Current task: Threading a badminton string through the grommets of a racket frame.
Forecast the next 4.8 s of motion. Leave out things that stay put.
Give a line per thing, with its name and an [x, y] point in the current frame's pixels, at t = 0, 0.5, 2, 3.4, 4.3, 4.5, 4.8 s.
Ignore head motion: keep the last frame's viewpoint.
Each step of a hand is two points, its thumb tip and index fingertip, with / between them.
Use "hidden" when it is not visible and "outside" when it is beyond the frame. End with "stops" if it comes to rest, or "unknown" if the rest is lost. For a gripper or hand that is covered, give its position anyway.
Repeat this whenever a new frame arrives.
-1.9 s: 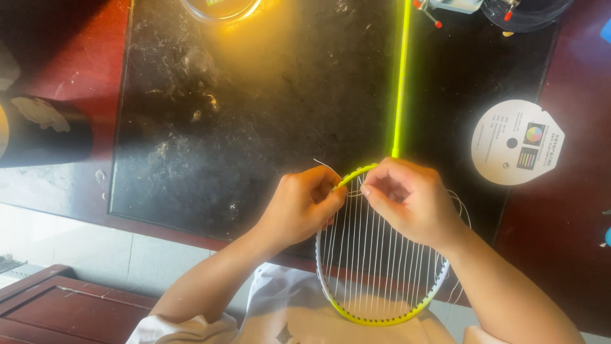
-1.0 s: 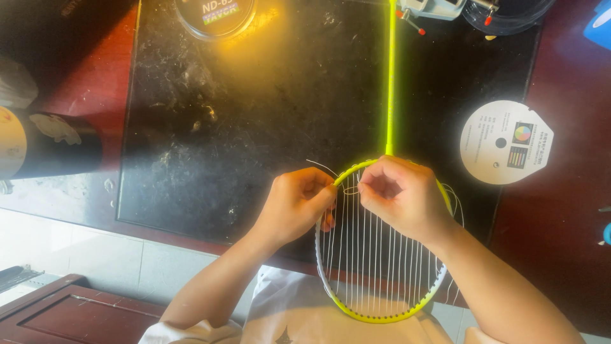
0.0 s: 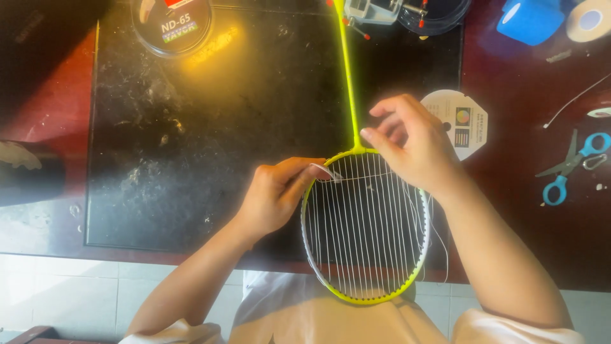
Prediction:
neon yellow and white badminton racket: [365, 222] [370, 239] [373, 243] stops
white badminton string: [358, 178] [288, 184] [248, 160] [296, 195] stops
left hand: [317, 173]/[325, 171] [211, 134]/[229, 142] [132, 177]/[129, 166] [283, 216]/[271, 221] [278, 221]/[271, 222] stops
right hand: [363, 143]/[367, 121] [352, 146]/[363, 156] [365, 164]/[352, 159] [357, 172]/[359, 162] [349, 178]/[369, 162] [347, 179]/[368, 160] [343, 182]/[370, 159]

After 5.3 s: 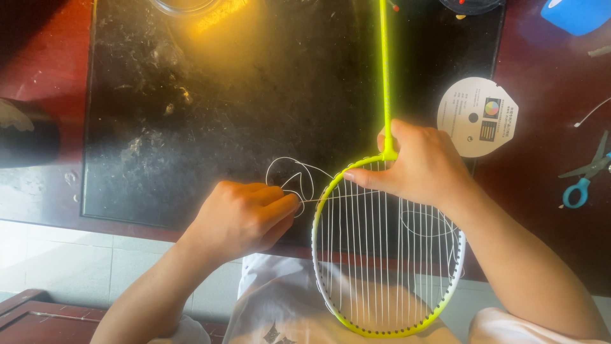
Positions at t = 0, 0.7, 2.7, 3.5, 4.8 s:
neon yellow and white badminton racket: [389, 241] [387, 238] [380, 217] [371, 219] [369, 211]
white badminton string: [304, 189] [336, 179] [395, 243] [315, 177] [333, 201]
left hand: [288, 213]/[281, 213] [273, 209]/[283, 189] [41, 320]/[42, 287] [299, 182]/[298, 175] [296, 247]/[328, 239]
right hand: [352, 182]/[388, 151] [345, 187]/[389, 152] [416, 238]/[404, 223] [383, 154]/[379, 132] [442, 274]/[422, 212]

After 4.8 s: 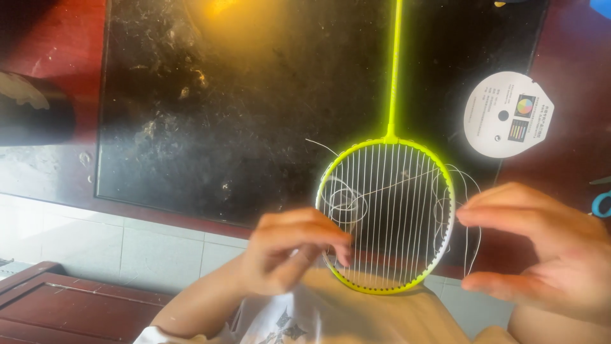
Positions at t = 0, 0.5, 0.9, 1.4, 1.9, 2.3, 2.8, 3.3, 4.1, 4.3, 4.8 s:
white badminton string: [351, 201] [356, 202] [366, 214] [376, 219] [367, 210] [373, 206] [372, 209] [368, 207] [361, 201] [360, 189] [355, 203]
left hand: [310, 244]/[345, 241] [346, 254]/[366, 257] [350, 246]/[361, 234] [371, 283]/[374, 266] [362, 243]/[365, 208] [368, 288]/[380, 268] [367, 265]/[368, 251] [367, 261]/[367, 248] [346, 219]/[343, 216] [344, 212]/[340, 208] [348, 209]/[347, 204]
right hand: [461, 283]/[446, 218] [377, 269]/[372, 253] [390, 239]/[390, 228] [417, 222]/[419, 212] [380, 275]/[386, 263] [386, 279]/[421, 280] [409, 236]/[444, 248] [387, 272]/[410, 272] [361, 237]/[360, 231] [359, 222]/[354, 211] [361, 213]/[364, 207]

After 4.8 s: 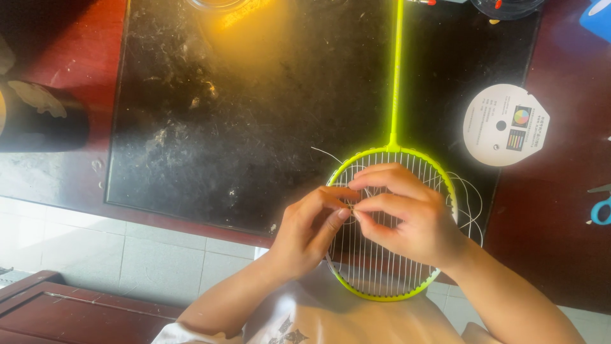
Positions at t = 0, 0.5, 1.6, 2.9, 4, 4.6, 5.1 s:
left hand: [345, 213]/[344, 209] [339, 208]/[335, 213] [333, 188]/[331, 177] [335, 189]/[331, 178] [339, 191]/[336, 175] [339, 195]/[339, 181] [339, 199]/[338, 193]
right hand: [359, 217]/[361, 211] [357, 211]/[351, 200] [357, 192]/[357, 185] [356, 192]/[357, 185] [357, 183]/[360, 180] [354, 197]/[352, 189] [354, 201]/[354, 192]

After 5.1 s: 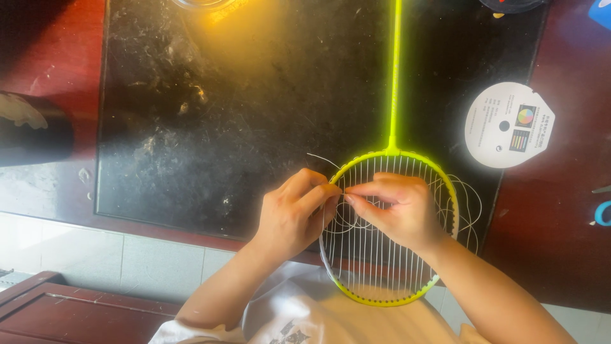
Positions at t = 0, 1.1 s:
left hand: [334, 199]/[334, 192] [332, 188]/[332, 174]

